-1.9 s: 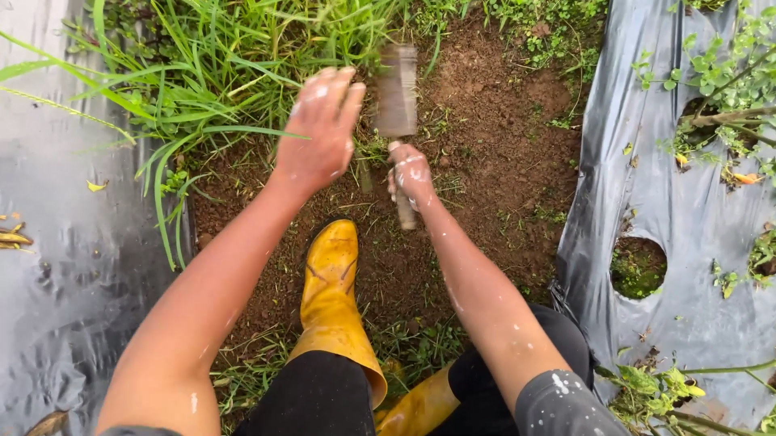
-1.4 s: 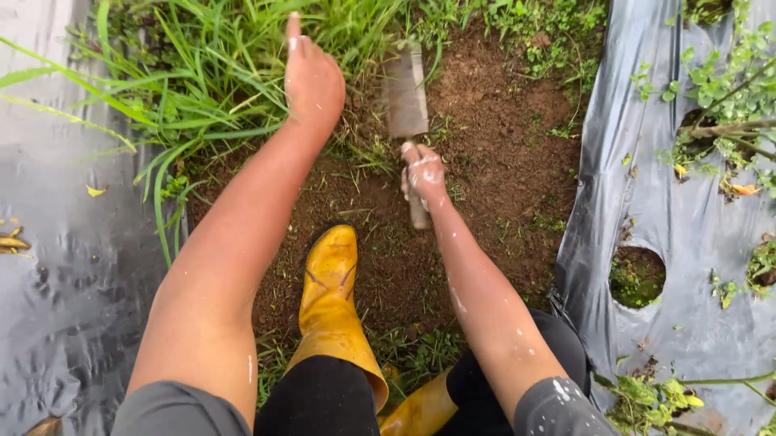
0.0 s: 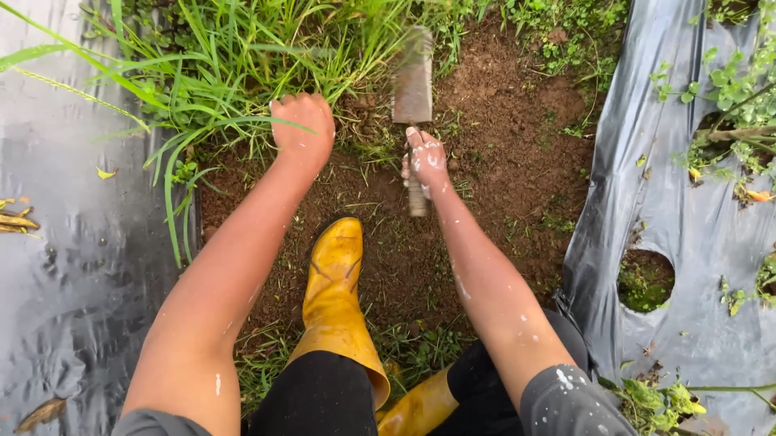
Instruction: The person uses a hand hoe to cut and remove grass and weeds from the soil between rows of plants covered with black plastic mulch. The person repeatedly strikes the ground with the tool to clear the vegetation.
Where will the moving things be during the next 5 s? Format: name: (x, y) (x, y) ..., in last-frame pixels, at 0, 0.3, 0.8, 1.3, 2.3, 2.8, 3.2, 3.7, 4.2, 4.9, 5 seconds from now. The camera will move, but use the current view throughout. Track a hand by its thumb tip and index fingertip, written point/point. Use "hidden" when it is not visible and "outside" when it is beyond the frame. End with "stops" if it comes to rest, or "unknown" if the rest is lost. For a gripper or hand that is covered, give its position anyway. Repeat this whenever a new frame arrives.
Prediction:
cleaver-like hand hoe with wooden handle: (412, 107) (411, 103) (402, 94) (415, 82) (412, 94) (386, 106) (389, 100) (398, 78) (381, 84) (375, 82) (389, 79)
left hand: (312, 105)/(311, 114) (308, 115)/(307, 127) (306, 121)/(308, 128) (307, 122)/(308, 130) (307, 122)/(305, 130) (306, 123)/(305, 130) (306, 125)/(303, 134) (300, 122)/(299, 144) (301, 131)/(299, 150) (305, 138)/(302, 146) (306, 137)/(302, 142)
right hand: (406, 132)/(402, 144) (411, 129)/(406, 145) (402, 115)/(399, 129) (406, 109)/(407, 124) (402, 109)/(398, 124) (385, 130)/(393, 145) (388, 122)/(390, 137) (390, 98)/(388, 118) (378, 104)/(380, 120) (377, 116)/(383, 130) (380, 105)/(383, 120)

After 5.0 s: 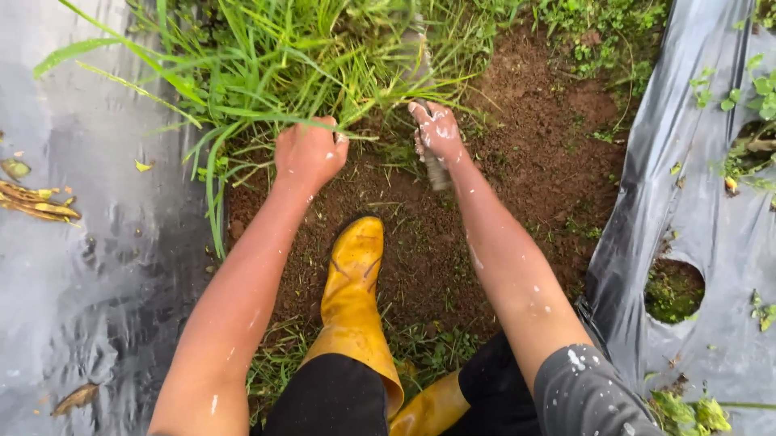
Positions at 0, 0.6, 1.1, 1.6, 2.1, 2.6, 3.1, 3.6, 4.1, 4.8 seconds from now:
cleaver-like hand hoe with wooden handle: (420, 82) (406, 94) (408, 112) (438, 170) (502, 118) (498, 127) (483, 140) (467, 138) (471, 102) (432, 159)
bunch of long green grass: (364, 73) (364, 73) (384, 80) (388, 127) (409, 132) (409, 132) (399, 138) (404, 139) (381, 158) (395, 176)
left hand: (335, 138)/(331, 143) (357, 125)/(344, 106) (377, 128)/(371, 102) (367, 121)/(353, 79) (400, 117)/(395, 54) (405, 114)/(390, 37) (369, 126)/(366, 116) (393, 144)/(382, 94) (379, 184)/(368, 157) (364, 200)/(359, 155)
right hand: (409, 108)/(411, 123) (405, 119)/(407, 130) (410, 147)/(413, 153) (453, 190)/(456, 175) (503, 150)/(508, 157) (499, 155)/(498, 160) (494, 176)/(494, 177) (481, 172)/(487, 173) (471, 132)/(469, 145) (468, 181)/(470, 186)

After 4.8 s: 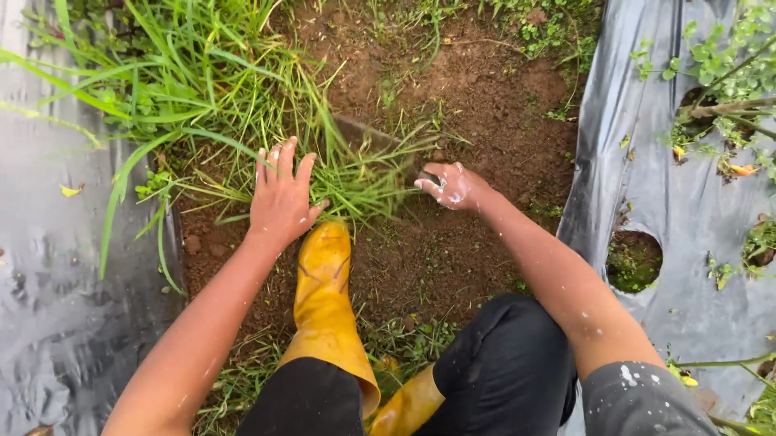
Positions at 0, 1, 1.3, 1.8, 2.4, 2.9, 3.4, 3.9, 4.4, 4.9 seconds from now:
cleaver-like hand hoe with wooden handle: (388, 153) (444, 102) (419, 109) (406, 135) (469, 124) (425, 80) (438, 114) (470, 118) (442, 144) (418, 108)
bunch of long green grass: (346, 176) (350, 179) (350, 179) (350, 179) (357, 189) (337, 190) (338, 197) stops
left hand: (322, 202)/(311, 156) (342, 203)/(325, 142) (343, 200)/(326, 135) (347, 201)/(331, 129) (358, 220)/(360, 167) (334, 208)/(323, 186) (326, 209)/(309, 161) (325, 211)/(312, 167) (330, 218)/(311, 176) (324, 219)/(303, 170)
right hand: (426, 172)/(430, 176) (437, 136)/(436, 151) (423, 142)/(426, 153) (434, 170)/(439, 171) (463, 155)/(468, 167) (430, 111)/(439, 114) (443, 156)/(452, 161) (468, 155)/(467, 166) (460, 173)/(468, 175) (431, 141)/(434, 151)

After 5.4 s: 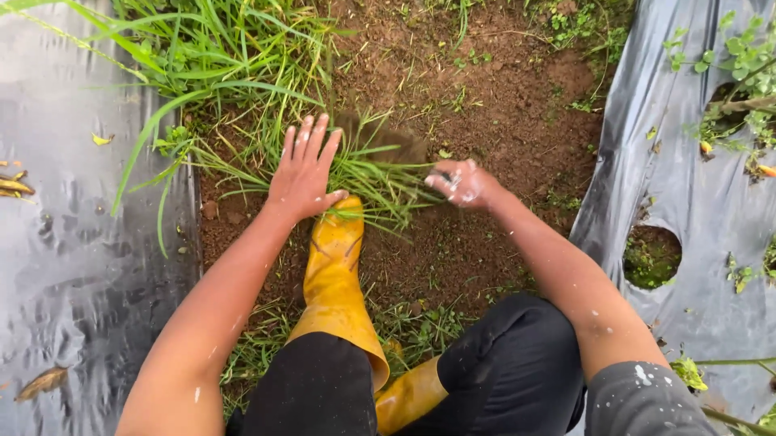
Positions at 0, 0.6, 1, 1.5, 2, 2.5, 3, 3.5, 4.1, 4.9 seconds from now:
cleaver-like hand hoe with wooden handle: (398, 150) (400, 150) (379, 161) (398, 55) (365, 76) (374, 78) (355, 82) (357, 73) (367, 65) (326, 102)
bunch of long green grass: (352, 179) (332, 182) (266, 246) (239, 370) (229, 359) stops
left hand: (346, 194)/(338, 131) (322, 194)/(319, 175) (293, 263)/(287, 247) (294, 358)/(290, 346) (234, 214)/(206, 191) (197, 102)/(142, 64) (184, 105)/(147, 70) (187, 99)/(148, 65) (191, 100)/(141, 69) (197, 101)/(138, 75)
right hand: (429, 177)/(433, 185) (426, 181)/(431, 188) (416, 186)/(423, 187) (406, 88)/(415, 86) (377, 104)/(384, 106) (374, 107)/(379, 118) (366, 109)/(379, 106) (361, 103)/(364, 114) (362, 96)/(364, 109) (348, 128)/(362, 121)

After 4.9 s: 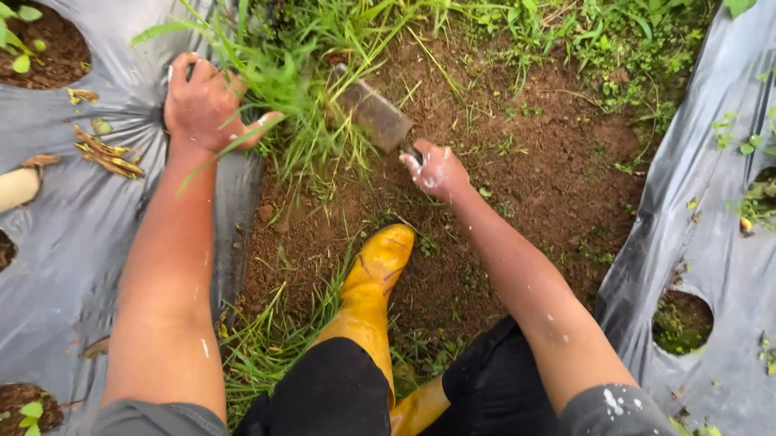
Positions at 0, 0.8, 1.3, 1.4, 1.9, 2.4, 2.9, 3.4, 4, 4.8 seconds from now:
cleaver-like hand hoe with wooden handle: (387, 127) (462, 141) (473, 130) (486, 124) (583, 57) (493, 92) (443, 66) (425, 66) (420, 66) (405, 74)
left hand: (279, 113)/(237, 86) (223, 167)/(177, 91) (200, 134)/(151, 62) (200, 135)/(150, 66) (200, 136)/(158, 65) (215, 139)/(159, 71) (205, 138)/(160, 76) (290, 123)/(225, 46) (259, 89)/(243, 87) (242, 121)/(249, 136)
right hand: (403, 153)/(415, 148) (464, 166)/(469, 163) (480, 160)/(488, 166) (488, 144)/(508, 157) (597, 97)/(623, 83) (509, 118)/(510, 134) (450, 94)/(444, 107) (431, 91)/(426, 105) (426, 93)/(422, 109) (418, 94)/(419, 105)

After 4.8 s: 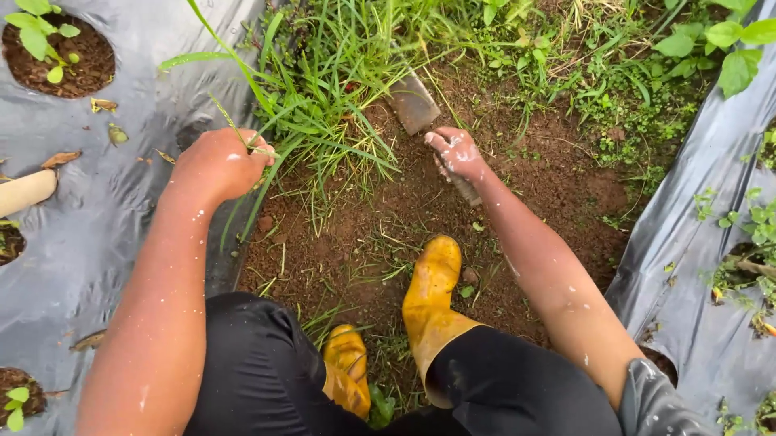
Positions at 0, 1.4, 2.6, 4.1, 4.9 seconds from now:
cleaver-like hand hoe with wooden handle: (417, 114) (424, 108) (416, 128) (401, 138) (385, 155)
left hand: (257, 149)/(262, 161) (287, 149)/(287, 159) (278, 145)/(275, 139) (281, 123)/(285, 126) (275, 122)/(277, 130)
right hand: (427, 134)/(427, 144) (430, 131)/(429, 138) (417, 155)/(418, 168) (409, 162)/(418, 179) (400, 179)/(410, 169)

